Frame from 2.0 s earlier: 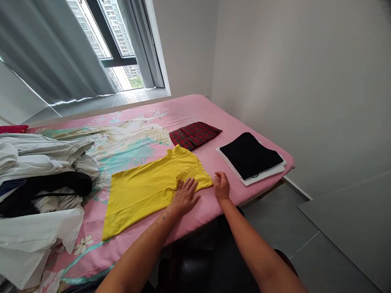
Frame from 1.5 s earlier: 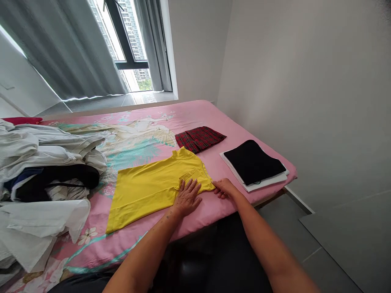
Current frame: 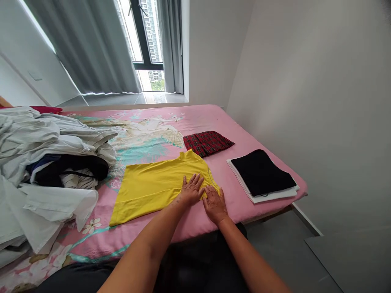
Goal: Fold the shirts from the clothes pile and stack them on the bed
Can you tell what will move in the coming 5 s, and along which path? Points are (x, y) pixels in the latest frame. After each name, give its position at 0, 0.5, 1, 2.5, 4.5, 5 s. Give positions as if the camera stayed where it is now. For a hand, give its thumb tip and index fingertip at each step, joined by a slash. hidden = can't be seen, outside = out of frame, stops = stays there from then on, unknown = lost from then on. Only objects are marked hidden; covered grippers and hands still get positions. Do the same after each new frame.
yellow T-shirt: (163, 184) (169, 186) (167, 186) (172, 198) (172, 207) (174, 207)
left hand: (206, 187)/(206, 177) (146, 223)/(156, 209) (123, 221)/(134, 209) (151, 218)/(150, 202) (116, 211)/(125, 208) (132, 216)/(136, 205)
right hand: (206, 197)/(205, 188) (209, 202)/(205, 190) (214, 194)/(206, 190) (183, 204)/(180, 194) (207, 188)/(206, 183) (214, 192)/(210, 187)

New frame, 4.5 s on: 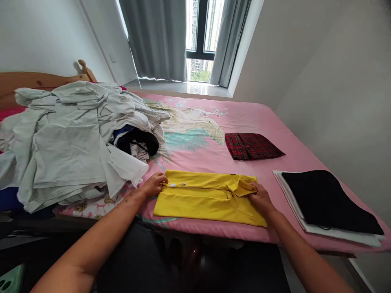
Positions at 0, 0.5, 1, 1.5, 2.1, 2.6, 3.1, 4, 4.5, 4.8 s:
yellow T-shirt: (209, 198) (210, 198) (209, 197) (209, 188) (207, 195) (209, 196) (206, 194) (209, 189) stops
left hand: (161, 184)/(167, 184) (173, 192)/(175, 184) (168, 179)/(170, 180) (171, 150)/(171, 151) (167, 179)/(169, 179) (171, 178)/(174, 174) (249, 197)/(250, 182) (256, 196)/(256, 188) (237, 194)/(235, 185) (234, 189)/(236, 186)
right hand: (248, 191)/(246, 186) (255, 198)/(251, 191) (251, 187)/(248, 183) (245, 157)/(242, 156) (253, 187)/(248, 183) (252, 194)/(248, 190) (254, 187)/(251, 185) (250, 185)/(247, 174) (256, 184)/(255, 175) (256, 185)/(255, 175)

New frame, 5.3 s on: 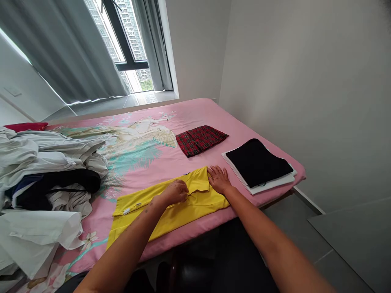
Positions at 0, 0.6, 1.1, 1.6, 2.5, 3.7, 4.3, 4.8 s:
yellow T-shirt: (168, 205) (167, 205) (166, 205) (163, 206) (160, 205) (170, 213) (164, 216) (165, 216)
left hand: (185, 193)/(189, 194) (196, 185)/(200, 179) (196, 186)/(196, 175) (182, 178)/(185, 174) (183, 182)/(186, 176) (115, 240)/(115, 229) (111, 239)/(114, 236) (105, 241)/(106, 238)

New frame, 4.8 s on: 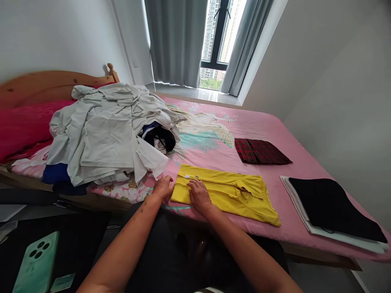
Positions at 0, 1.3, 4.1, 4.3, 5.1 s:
yellow T-shirt: (221, 192) (223, 194) (253, 188) stops
left hand: (173, 183)/(172, 182) (170, 184)/(173, 185) (266, 195)/(264, 182) unknown
right hand: (191, 190)/(186, 186) (180, 178)/(181, 179) unknown

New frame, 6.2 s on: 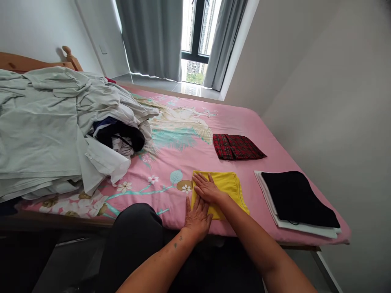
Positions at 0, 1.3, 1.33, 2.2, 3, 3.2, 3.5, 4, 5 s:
yellow T-shirt: (219, 194) (201, 155) (200, 152) (202, 194) (201, 195) (201, 196) stops
left hand: (211, 214)/(211, 197) (187, 154)/(183, 151) (187, 150)/(183, 147) (179, 221)/(186, 218) (192, 201)/(182, 188) (191, 192)/(187, 180) (185, 184)/(179, 175) (182, 173)/(180, 171) (183, 170)/(180, 171)
right hand: (194, 187)/(191, 178) (218, 134)/(214, 132) (219, 132)/(216, 130) (230, 215)/(225, 211) (213, 190)/(217, 181) (212, 186)/(213, 177) (213, 180)/(213, 173) (218, 173)/(216, 168) (220, 173)/(221, 176)

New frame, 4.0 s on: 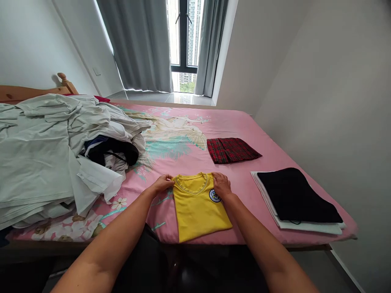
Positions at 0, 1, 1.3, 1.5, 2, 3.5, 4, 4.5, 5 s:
right hand: (215, 178)/(212, 173) (217, 178)/(218, 181) (218, 180)/(219, 183) (217, 180)/(219, 183) (217, 180)/(218, 183) (217, 175)/(218, 181) (214, 172)/(215, 176) (195, 189)/(193, 186) (172, 215)/(171, 205)

